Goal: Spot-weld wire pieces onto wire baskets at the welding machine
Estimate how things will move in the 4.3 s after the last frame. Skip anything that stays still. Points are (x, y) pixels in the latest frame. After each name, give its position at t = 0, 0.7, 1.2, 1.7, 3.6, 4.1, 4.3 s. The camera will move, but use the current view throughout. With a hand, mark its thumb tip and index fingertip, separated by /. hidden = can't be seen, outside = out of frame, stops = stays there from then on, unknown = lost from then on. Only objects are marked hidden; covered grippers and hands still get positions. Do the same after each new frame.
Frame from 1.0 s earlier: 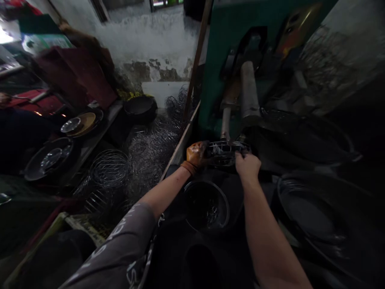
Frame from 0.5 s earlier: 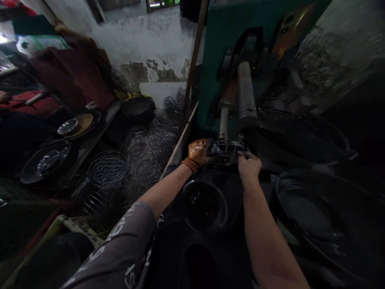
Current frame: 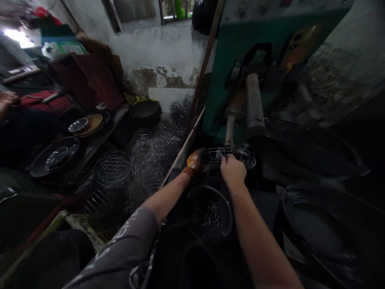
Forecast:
right hand: (225, 159)/(226, 159) (241, 158)/(241, 159) (248, 160)/(248, 161) (223, 158)/(226, 158) (232, 158)/(233, 160) (242, 159)/(242, 162) (242, 160)/(242, 162)

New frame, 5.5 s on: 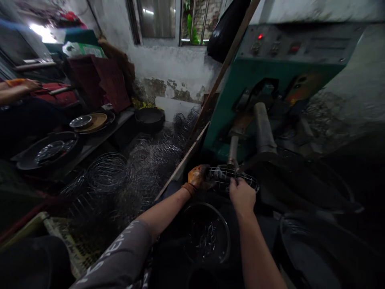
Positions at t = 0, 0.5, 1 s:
left hand: (212, 183)/(209, 166) (220, 182)/(217, 164) (224, 184)/(221, 165)
right hand: (233, 178)/(234, 180) (244, 181)/(245, 184) (249, 181)/(247, 183)

